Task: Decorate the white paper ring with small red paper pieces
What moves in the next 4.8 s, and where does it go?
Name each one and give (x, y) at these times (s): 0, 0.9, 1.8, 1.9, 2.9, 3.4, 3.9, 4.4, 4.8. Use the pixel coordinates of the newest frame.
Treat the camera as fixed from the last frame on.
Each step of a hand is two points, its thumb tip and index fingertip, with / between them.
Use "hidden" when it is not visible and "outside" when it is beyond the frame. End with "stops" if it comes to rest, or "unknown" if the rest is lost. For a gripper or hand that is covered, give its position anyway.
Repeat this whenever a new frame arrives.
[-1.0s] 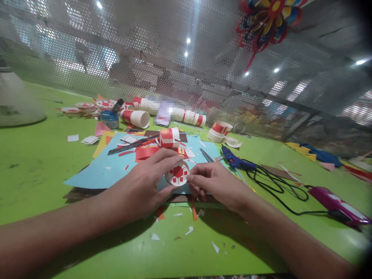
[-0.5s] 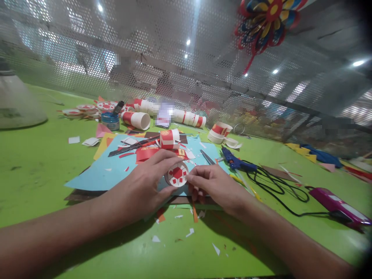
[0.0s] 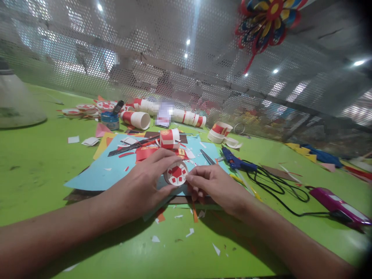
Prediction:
white paper ring with red pattern: (176, 174) (177, 171) (178, 177) (178, 178) (177, 182) (178, 184) stops
left hand: (176, 181)/(184, 162) (176, 178)/(182, 155) (179, 191)/(184, 165) (180, 192)/(183, 169) (180, 197)/(180, 178) (181, 198)/(179, 177) (180, 198)/(179, 179) (180, 198)/(181, 181) (182, 200)/(178, 185)
right hand: (187, 179)/(189, 190) (186, 170)/(193, 186) (187, 173)/(183, 181) (186, 174)/(182, 180) (181, 176)/(177, 178) (181, 176)/(178, 179) (181, 176)/(179, 179) (183, 177)/(179, 183) (186, 178)/(183, 190)

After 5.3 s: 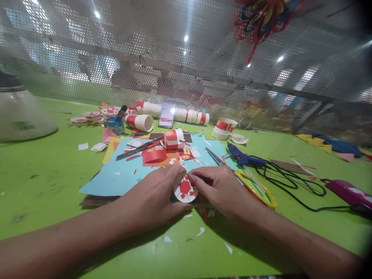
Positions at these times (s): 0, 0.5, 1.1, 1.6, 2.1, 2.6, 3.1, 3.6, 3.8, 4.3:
white paper ring with red pattern: (185, 188) (186, 188) (186, 187) (188, 189) (187, 190) (184, 182) (181, 177) (186, 187) (184, 183) (180, 176)
left hand: (185, 200)/(184, 187) (185, 201)/(183, 189) (187, 198)/(186, 186) (193, 205)/(190, 186) (191, 202)/(190, 188) (187, 195)/(190, 178) (183, 189)/(188, 169) (189, 200)/(192, 186) (187, 196)/(190, 177) (182, 187)/(187, 166)
right hand: (192, 178)/(191, 191) (191, 178)/(192, 192) (191, 177)/(185, 186) (186, 177)/(190, 189) (186, 178)/(191, 192) (220, 162)/(219, 169) (211, 153)/(208, 151) (193, 176)/(199, 186) (215, 152)/(222, 163) (250, 122)/(249, 134)

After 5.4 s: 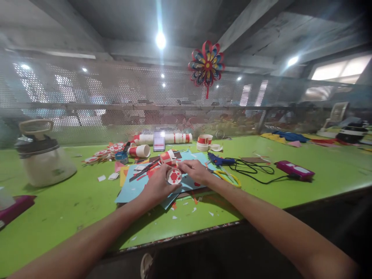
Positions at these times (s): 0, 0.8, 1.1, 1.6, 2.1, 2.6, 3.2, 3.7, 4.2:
white paper ring with red pattern: (174, 176) (177, 176) (179, 175) (177, 168) (174, 171) (166, 167) (162, 164) (154, 159) (159, 163)
left hand: (180, 183)/(175, 174) (181, 183)/(181, 168) (181, 183)/(182, 166) (177, 176)/(176, 161) (179, 176)/(176, 163) (173, 170)/(167, 163) (169, 167)/(162, 162) (163, 160)/(154, 157) (166, 164)/(160, 162)
right hand: (178, 164)/(179, 172) (190, 157)/(190, 158) (182, 175)/(185, 181) (179, 173)/(181, 178) (180, 166)/(182, 173) (204, 150)/(203, 148) (204, 163)/(205, 166) (214, 168)/(214, 171) (217, 171)/(219, 174)

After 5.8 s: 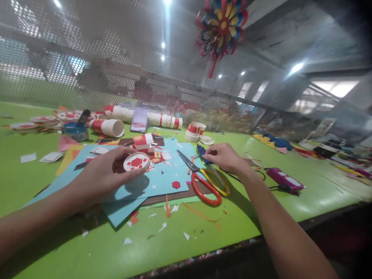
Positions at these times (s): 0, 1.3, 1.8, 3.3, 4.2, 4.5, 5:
white paper ring with red pattern: hidden (137, 166) (144, 173) (146, 179) (146, 179) (145, 180) (142, 173)
blue hot glue gun: (204, 154) (213, 135) (194, 158) (182, 166) (180, 166) (178, 171) (201, 143)
right hand: (206, 155)/(206, 159) (210, 142)/(206, 143) (192, 167)/(194, 179) (181, 176)/(193, 187) (182, 176)/(195, 190) (182, 179)/(183, 185) (199, 153)/(201, 161)

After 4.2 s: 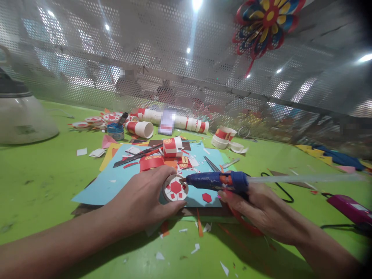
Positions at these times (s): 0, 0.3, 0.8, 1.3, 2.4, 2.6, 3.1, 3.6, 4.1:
white paper ring with red pattern: (176, 188) (175, 189) (172, 180) (168, 172) (167, 171) (167, 172) (176, 185) (177, 188) (178, 191)
blue hot glue gun: (221, 181) (218, 188) (246, 155) (231, 167) stops
left hand: (181, 199)/(177, 180) (181, 199)/(176, 181) (180, 189)/(174, 179) (177, 178)/(170, 168) (175, 175)/(167, 168) (176, 176)/(168, 171) (182, 195)/(178, 183) (183, 196)/(178, 189) (182, 200)/(175, 193)
right hand: (220, 193)/(236, 213) (219, 196)/(219, 203) (240, 166)/(240, 176) (234, 174)/(228, 167) (186, 202)/(190, 208) (188, 199)/(190, 207) (191, 181)/(193, 186) (187, 182)/(189, 187) (186, 185)/(185, 188)

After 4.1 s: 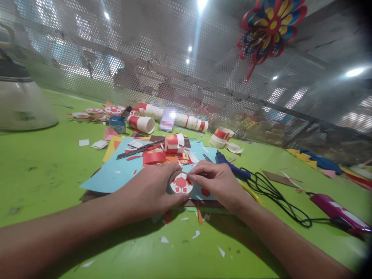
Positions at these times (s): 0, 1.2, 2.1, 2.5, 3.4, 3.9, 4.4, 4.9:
small red paper piece: (188, 177) (187, 178) (185, 184) (185, 185) (187, 183) (187, 182) (187, 183) hidden
left hand: (185, 191)/(178, 185) (184, 189)/(176, 183) (182, 196)/(175, 188) (182, 198)/(175, 186) (183, 195)/(175, 184) (184, 195)/(175, 185) (183, 195)/(175, 185) (180, 195)/(174, 186)
right hand: (189, 178)/(188, 181) (195, 174)/(199, 182) (190, 185)/(190, 191) (190, 184)/(186, 189) (191, 182)/(190, 189) (191, 180)/(189, 187) (191, 180)/(189, 188) (189, 181)/(188, 191)

